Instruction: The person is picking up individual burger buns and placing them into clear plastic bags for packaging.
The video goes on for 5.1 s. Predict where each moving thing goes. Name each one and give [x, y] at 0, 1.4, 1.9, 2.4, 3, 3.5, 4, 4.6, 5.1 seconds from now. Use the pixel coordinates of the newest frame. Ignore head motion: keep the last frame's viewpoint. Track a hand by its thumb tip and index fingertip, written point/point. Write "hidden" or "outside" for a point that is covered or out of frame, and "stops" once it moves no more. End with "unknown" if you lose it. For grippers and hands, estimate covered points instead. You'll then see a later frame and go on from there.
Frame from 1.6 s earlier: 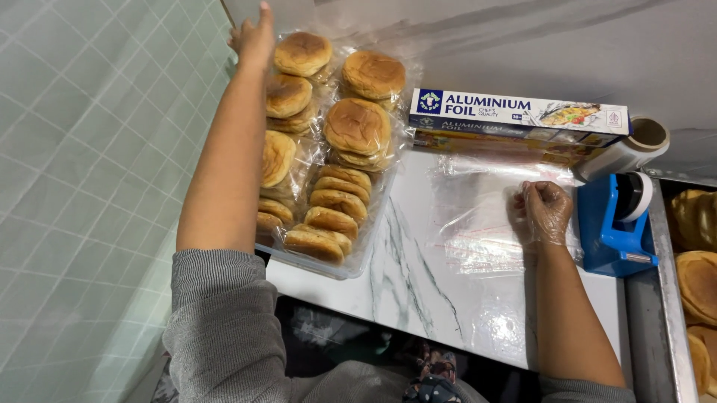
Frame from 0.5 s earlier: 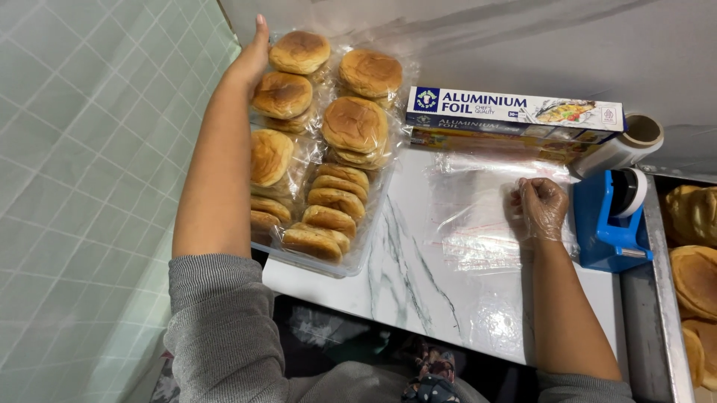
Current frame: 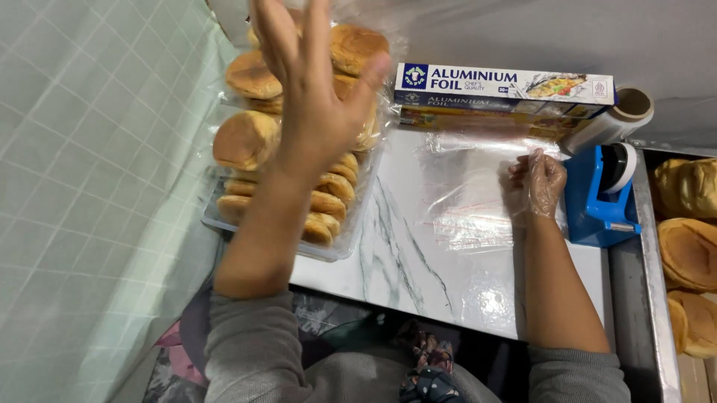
clear plastic bag: [476, 179] [497, 180] [475, 163] [474, 162] [472, 168] [467, 159] [458, 163] [472, 161] [493, 165]
left hand: [385, 55]/outside [465, 173]/[482, 169] [480, 189]/[482, 171] [463, 174]/[476, 163] [458, 170]/[471, 159] [459, 167]/[473, 154] [479, 188]/[488, 163] [474, 189]/[479, 158] [498, 225]/[519, 198]
right hand: [539, 146]/[521, 162] [588, 142]/[567, 155] [486, 168]/[499, 156] [492, 169]/[500, 156] [483, 166]/[484, 171] [469, 187]/[458, 182] [466, 176]/[452, 158] [467, 181]/[473, 140] [518, 163]/[519, 123]

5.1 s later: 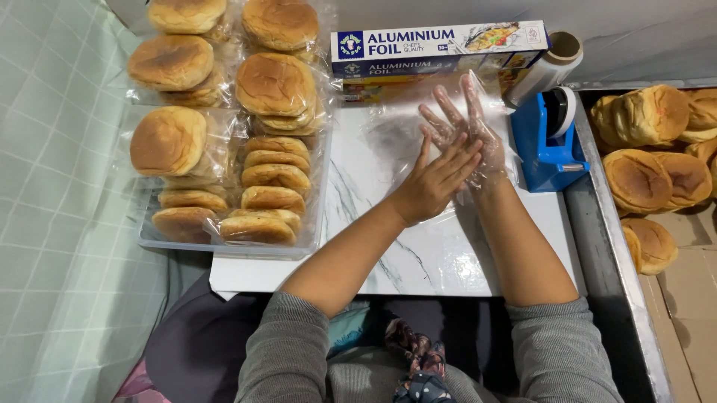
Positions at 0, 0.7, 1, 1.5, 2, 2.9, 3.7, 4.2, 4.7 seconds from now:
clear plastic bag: [450, 125] [449, 154] [450, 155] [449, 154] [441, 140] [437, 136] [420, 125] [424, 119] [440, 137]
left hand: [467, 185]/[482, 154] [415, 139]/[406, 109] [415, 141]/[409, 113] [412, 136]/[418, 123] [397, 134]/[407, 113] [388, 132]/[396, 113] [368, 131]/[375, 114] [369, 132]/[376, 114] [382, 133]/[389, 112]
right hand: [475, 119]/[468, 78] [445, 143]/[419, 124] [429, 149]/[410, 129] [437, 145]/[419, 119] [482, 153]/[442, 109] [479, 122]/[475, 96] [460, 149]/[463, 136] [486, 119]/[485, 111] [565, 57]/[570, 45]

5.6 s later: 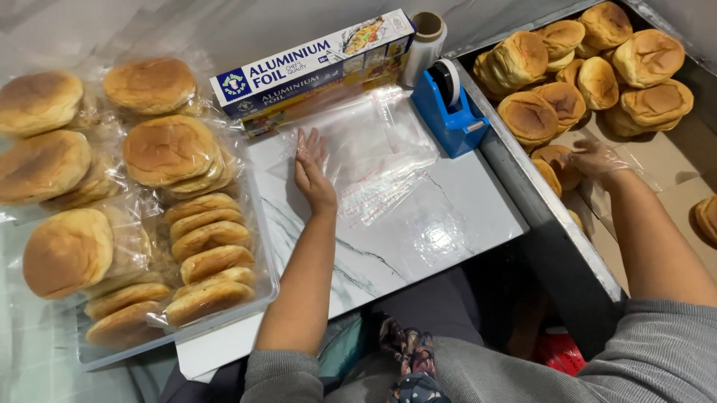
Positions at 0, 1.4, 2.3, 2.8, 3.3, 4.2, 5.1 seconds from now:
golden burger bun: [559, 166] [519, 97] [352, 143] [356, 145] [346, 148] [330, 146] [353, 162]
clear plastic bag: [353, 140] [348, 143] [349, 143] [353, 146] [348, 145] [333, 126] [351, 148]
left hand: [300, 155]/[298, 133] [293, 159]/[297, 135] [359, 161]/[340, 145] [370, 167]/[346, 143] [362, 161]/[341, 143] [302, 146]/[311, 139] [310, 144]/[330, 135]
right hand: [563, 157]/[575, 146] [506, 109]/[521, 75] [356, 140]/[355, 132] [369, 148]/[364, 130] [369, 145]/[364, 122] [374, 136]/[359, 106] [370, 132]/[368, 118]

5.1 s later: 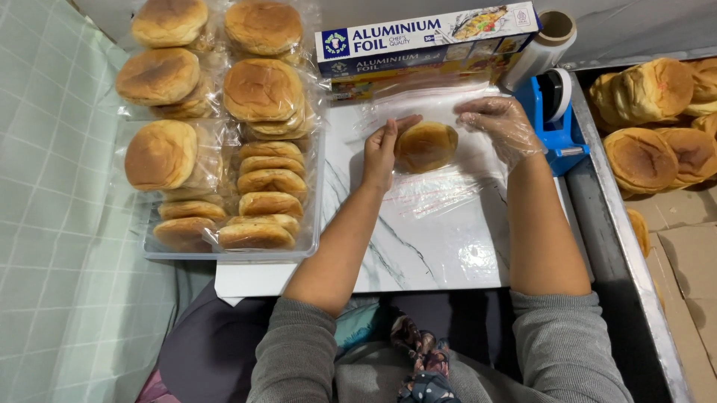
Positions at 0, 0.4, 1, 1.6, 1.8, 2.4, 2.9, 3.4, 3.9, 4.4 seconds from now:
golden burger bun: [426, 147] [431, 141] [439, 132] [424, 125] [426, 133] [426, 129] [421, 124] [430, 126] [404, 126] [432, 151]
clear plastic bag: [428, 132] [433, 129] [437, 123] [426, 116] [430, 127] [433, 126] [425, 124] [430, 123] [407, 122] [434, 148]
left hand: [390, 117]/[411, 113] [390, 116]/[420, 115] [400, 117]/[409, 122] [392, 119]/[401, 129] [402, 129]/[396, 150] [403, 141]/[401, 154] [402, 125]/[407, 144] [421, 136]/[405, 111] [398, 123]/[400, 118] [427, 143]/[426, 135]
right hand: [454, 121]/[456, 106] [475, 114]/[482, 112] [486, 101]/[496, 100] [463, 103]/[470, 104] [469, 109]/[471, 114] [475, 108]/[482, 104] [433, 141]/[434, 126] [438, 126]/[443, 116] [435, 142]/[435, 131] [454, 115]/[453, 104]

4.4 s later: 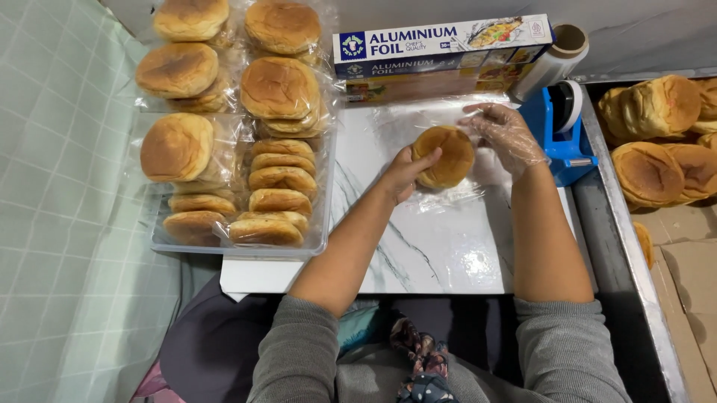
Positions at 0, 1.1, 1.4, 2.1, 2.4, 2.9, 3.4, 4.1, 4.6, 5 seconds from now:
golden burger bun: [443, 157] [448, 188] [446, 182] [446, 164] [455, 153] [336, 161] outside outside [186, 5] [181, 5]
clear plastic bag: [445, 153] [450, 184] [448, 179] [450, 162] [456, 155] [339, 164] [102, 1] outside [189, 5] [184, 4]
left hand: [438, 148]/[436, 141] [456, 187]/[458, 175] [454, 179]/[455, 170] [445, 155]/[445, 148] [450, 140]/[449, 139] [302, 155]/[322, 151] outside/[11, 4] outside outside outside
right hand: [467, 122]/[466, 111] [460, 142]/[457, 144] [461, 144]/[460, 141] [486, 115]/[485, 106] [457, 127]/[459, 114] [430, 145]/[438, 124] stops

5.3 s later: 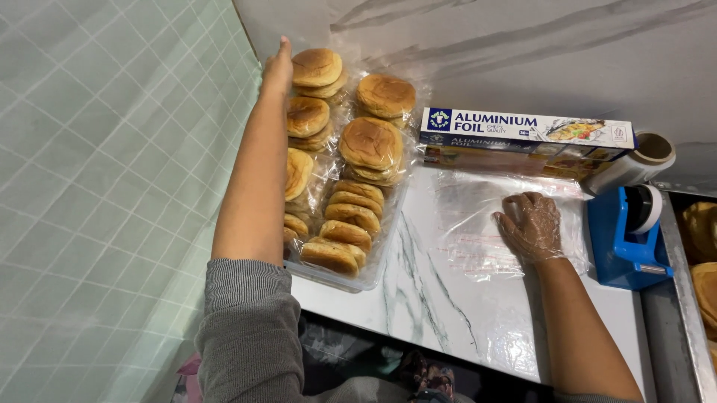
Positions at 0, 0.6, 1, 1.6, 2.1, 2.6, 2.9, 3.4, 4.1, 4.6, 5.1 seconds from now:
clear plastic bag: [488, 217] [488, 217] [488, 217] [501, 224] [499, 227] [501, 223] [501, 223] [505, 218] [501, 210] stops
left hand: [284, 39]/[280, 54] [335, 81]/[321, 59] [427, 164]/[429, 136] [501, 262]/[502, 222] [492, 235]/[495, 221] [489, 224]/[490, 226] [488, 222]/[490, 225] [493, 223]/[497, 215] [498, 245]/[515, 231] [479, 210]/[490, 210] [480, 210]/[492, 199]
right hand: [497, 215]/[507, 200] [502, 218]/[510, 202] [532, 209]/[524, 201] [509, 247]/[509, 223] [516, 219]/[515, 227] [521, 225]/[520, 216] [521, 227]/[519, 226] [516, 230]/[518, 221] [537, 204]/[555, 193] [533, 204]/[549, 187] [499, 230]/[490, 223]

